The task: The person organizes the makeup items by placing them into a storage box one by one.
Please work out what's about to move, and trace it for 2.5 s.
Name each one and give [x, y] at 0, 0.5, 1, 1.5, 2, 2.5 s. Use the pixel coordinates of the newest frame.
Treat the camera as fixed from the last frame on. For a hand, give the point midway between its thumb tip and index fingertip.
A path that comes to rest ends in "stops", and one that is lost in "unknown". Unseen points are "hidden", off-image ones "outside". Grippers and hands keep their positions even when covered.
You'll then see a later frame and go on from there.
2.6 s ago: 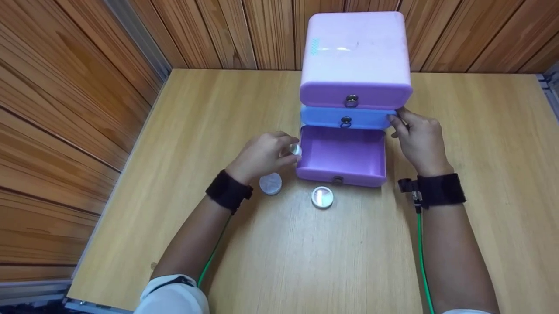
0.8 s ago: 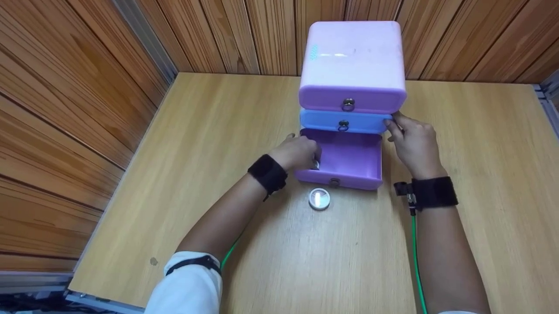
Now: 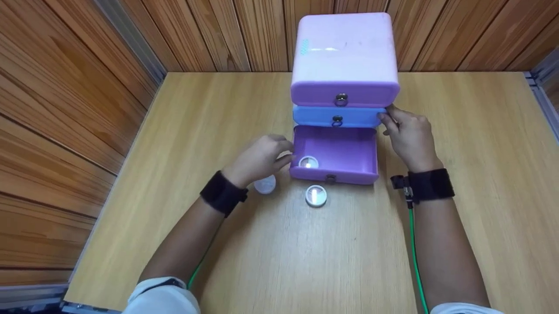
round pale lavender makeup jar: [265, 183] [267, 182] [268, 186] [262, 177] [295, 156] [330, 151]
left hand: [298, 157] [279, 182] [275, 186] [274, 177] [308, 156] [343, 154]

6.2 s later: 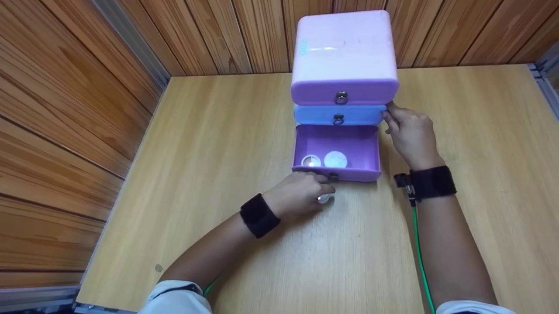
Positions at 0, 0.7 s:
small round clear-lidded makeup jar: [323, 196] [350, 177]
left hand: [332, 198] [359, 182]

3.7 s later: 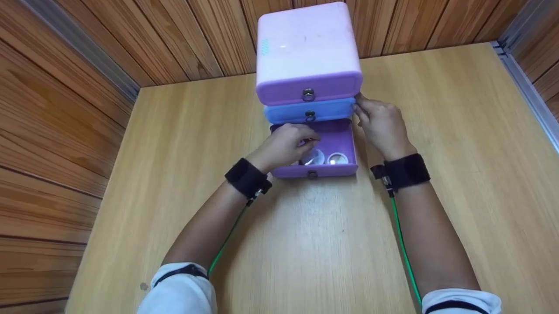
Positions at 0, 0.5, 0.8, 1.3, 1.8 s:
left hand: [322, 144] [277, 152] [272, 168] [274, 181] [273, 178]
right hand: [356, 100] [356, 100] [356, 102] [356, 101] [366, 132]

